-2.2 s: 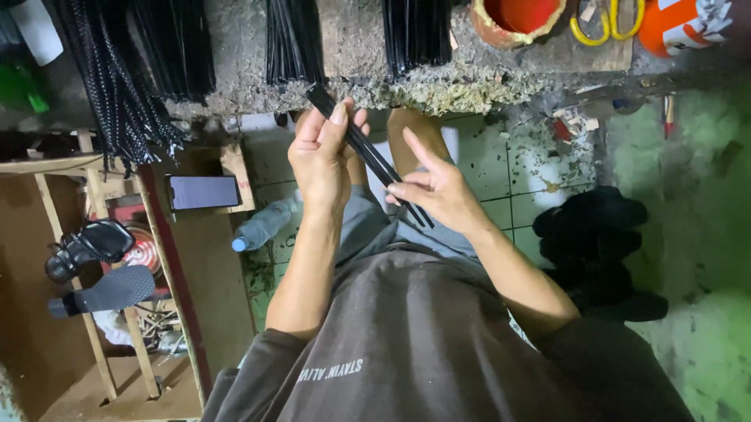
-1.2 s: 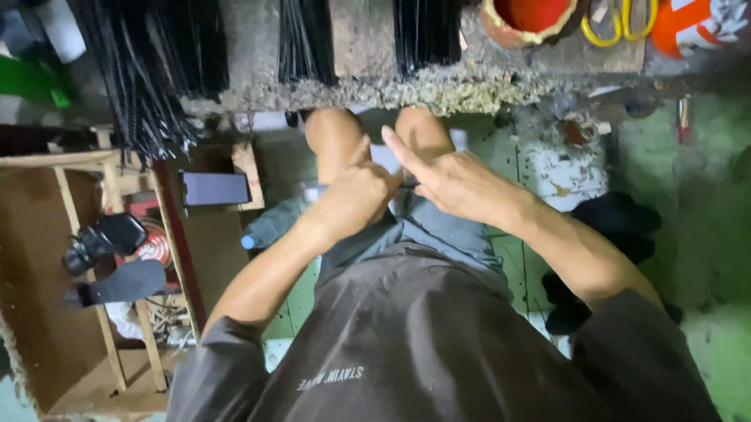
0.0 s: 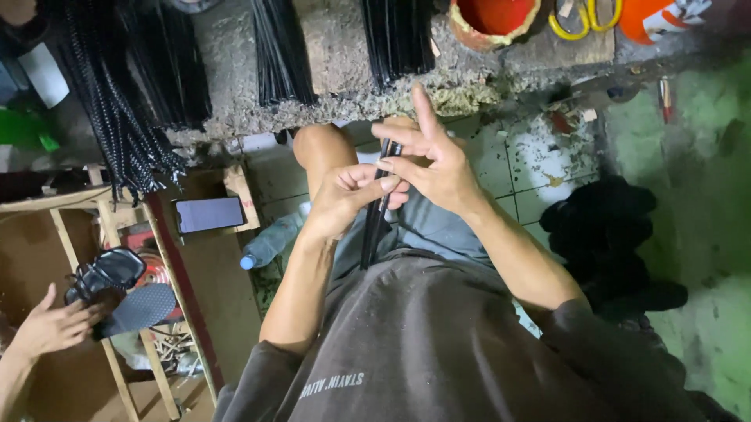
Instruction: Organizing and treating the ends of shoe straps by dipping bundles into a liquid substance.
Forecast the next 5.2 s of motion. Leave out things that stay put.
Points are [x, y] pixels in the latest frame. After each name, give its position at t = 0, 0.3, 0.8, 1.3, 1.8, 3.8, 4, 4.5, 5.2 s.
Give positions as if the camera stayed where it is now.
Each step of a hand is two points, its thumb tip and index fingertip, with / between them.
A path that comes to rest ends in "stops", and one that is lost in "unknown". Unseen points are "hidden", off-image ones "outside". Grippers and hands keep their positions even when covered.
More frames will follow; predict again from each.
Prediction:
bundle of black straps: [378, 202] [379, 202] [387, 203] [365, 221] [365, 221] hidden hidden hidden hidden
left hand: [395, 181]/[398, 178] [395, 179]/[399, 174] [401, 180]/[403, 165] [388, 186]/[390, 175] [387, 183]/[388, 170] [376, 179]/[378, 176] [379, 178]/[378, 170] [372, 32]/[359, 26] [366, 35]/[363, 56]
right hand: [386, 165]/[421, 86] [383, 159]/[416, 78] [381, 158]/[408, 85] [409, 154]/[389, 163] [409, 147]/[384, 153] outside outside [515, 170]/[550, 135] [412, 83]/[435, 41]

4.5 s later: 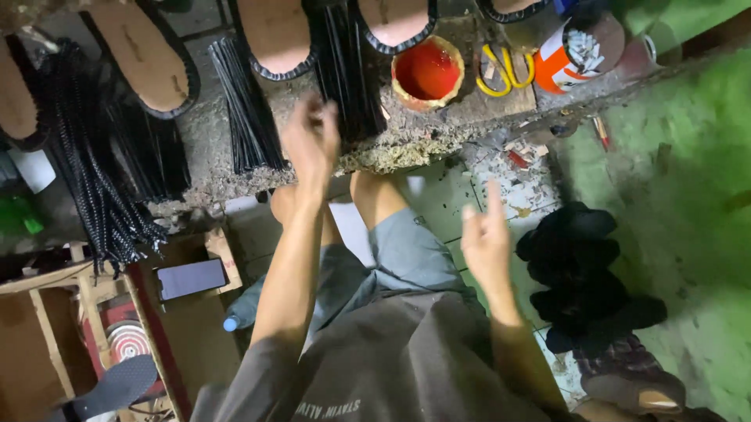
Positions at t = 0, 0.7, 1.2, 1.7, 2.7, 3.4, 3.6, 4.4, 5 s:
bundle of black straps: hidden [329, 140] [382, 148] [373, 169] [367, 187] [353, 200] [353, 200] [345, 207] [343, 204]
left hand: [334, 106]/[323, 101] [329, 109]/[328, 125] [267, 104]/[254, 96] [262, 106]/[260, 115] [153, 148]/[146, 150] [145, 161]/[148, 164] [133, 165]/[138, 164] [151, 165]/[151, 159] [331, 230]/[335, 226]
right hand: [473, 210]/[498, 177] [372, 144]/[388, 109] [364, 148]/[397, 112] [359, 170]/[382, 134] [352, 186]/[369, 149] [341, 201]/[354, 166] [340, 201]/[348, 168] [331, 206]/[347, 177] [336, 205]/[341, 176]

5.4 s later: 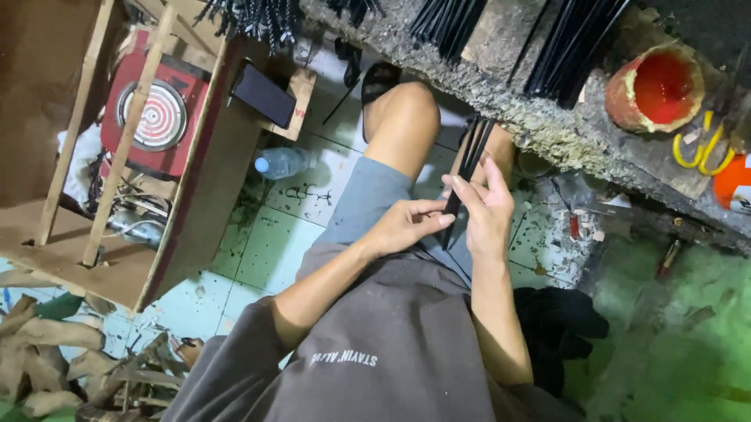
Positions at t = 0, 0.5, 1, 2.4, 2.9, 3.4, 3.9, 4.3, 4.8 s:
bundle of black straps: [464, 182] [471, 195] [473, 202] [500, 226] [507, 233] [558, 227] [560, 230] stops
single black strap: [340, 103] [340, 103] [340, 103] [340, 103] [340, 103] [340, 103] [346, 111] [352, 118] [361, 130]
left hand: [450, 219]/[451, 207] [379, 184]/[387, 178] [342, 188]/[347, 186] [343, 196]/[348, 196] [343, 191]/[347, 188] [341, 150]/[343, 152] [349, 91]/[346, 92] [353, 110]/[348, 111] [348, 153]/[350, 143]
right hand: [456, 178]/[480, 150] [468, 185]/[489, 161] [471, 204]/[486, 184] [506, 222]/[515, 207] [510, 228]/[521, 212] [549, 244]/[562, 240] [487, 215]/[483, 211] [394, 116]/[389, 120] [483, 191]/[469, 199]

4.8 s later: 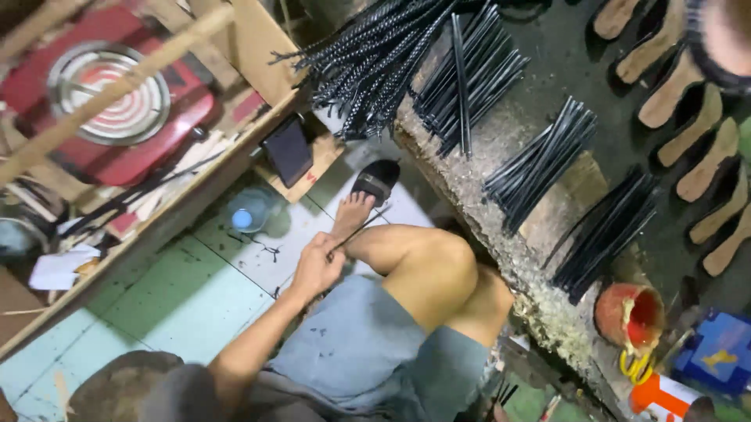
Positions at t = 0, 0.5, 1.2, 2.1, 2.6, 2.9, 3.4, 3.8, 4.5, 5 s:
bundle of black straps: [502, 396] outside outside outside outside outside [554, 421] outside [524, 421] [515, 414]
single black strap: [358, 230] [370, 61] [479, 64] hidden hidden hidden hidden hidden hidden hidden
left hand: [340, 253]/[344, 241] [432, 81]/[426, 71] [448, 111]/[468, 84] outside/[558, 416] outside outside [583, 414]/[577, 408] [582, 409]/[576, 403] [552, 406]/[554, 378] [553, 403]/[557, 376]
right hand: [439, 322]/[423, 324] [507, 416]/[515, 404] outside/[556, 401] [603, 400]/[679, 389] [593, 407]/[685, 406] [587, 398]/[626, 364] [672, 384]/[676, 350] [693, 379]/[636, 353] [607, 409]/[590, 399] [598, 409]/[584, 396]

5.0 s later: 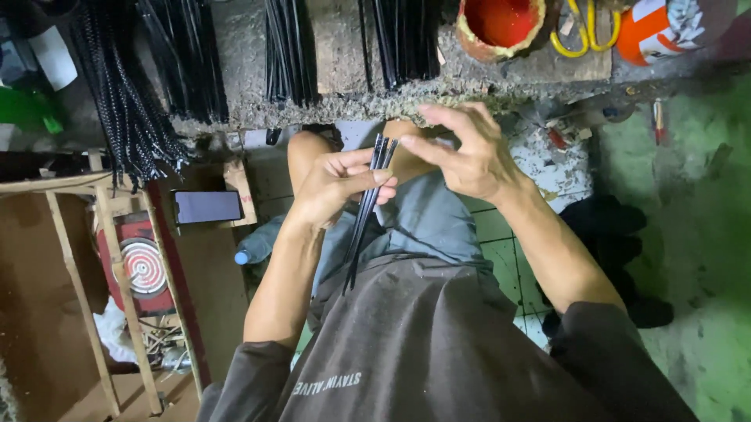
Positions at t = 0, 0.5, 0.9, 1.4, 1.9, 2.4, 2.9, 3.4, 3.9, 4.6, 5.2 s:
bundle of black straps: [368, 209] [365, 207] [370, 212] [367, 208] [367, 155] [365, 156] [394, 195] [388, 174] [387, 175] [384, 204] [383, 208]
left hand: [385, 176]/[389, 151] [384, 174]/[388, 150] [388, 178]/[391, 152] [386, 175]/[390, 150] [352, 119]/[344, 105] [335, 126]/[288, 104] [393, 203]/[398, 193] [395, 178]/[401, 188] [389, 196]/[385, 213] [399, 185]/[403, 174] [399, 180]/[403, 170]
right hand: [427, 141]/[404, 146] [430, 140]/[408, 149] [416, 136]/[388, 147] [425, 136]/[398, 145] [376, 188]/[393, 129] [389, 185]/[391, 120] [410, 196]/[372, 150] [381, 158]/[414, 104] [391, 137]/[424, 80] [383, 162]/[402, 98] [387, 165]/[418, 103]

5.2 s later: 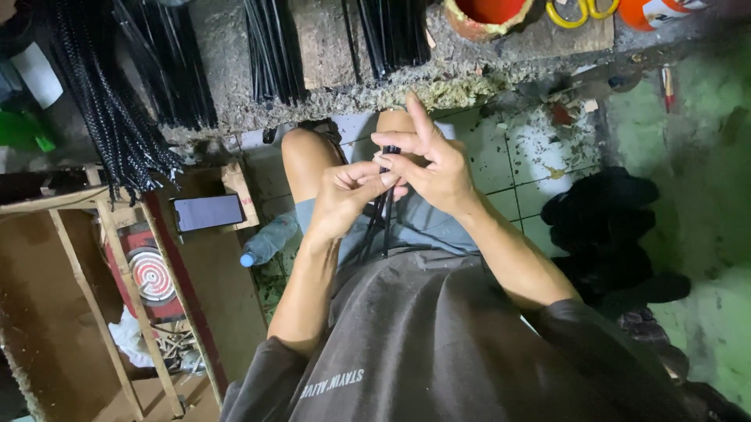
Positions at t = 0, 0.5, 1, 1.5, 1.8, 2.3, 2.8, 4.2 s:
bundle of black straps: [381, 205] [371, 191] [354, 201] [362, 211] [363, 211] [360, 209] [357, 211] [435, 132]
left hand: [396, 174]/[399, 163] [390, 161]/[398, 161] [377, 162]/[380, 168] [388, 173]/[388, 153] [388, 173]/[388, 151] [384, 174]/[385, 156] [380, 174]/[383, 157] [426, 81]/[410, 50]
right hand: [382, 160]/[410, 93] [411, 99]/[441, 31] outside/[490, 20] [412, 133]/[385, 140] [406, 141]/[387, 150] [409, 133]/[388, 139] [419, 123]/[396, 131] [450, 190]/[500, 110]

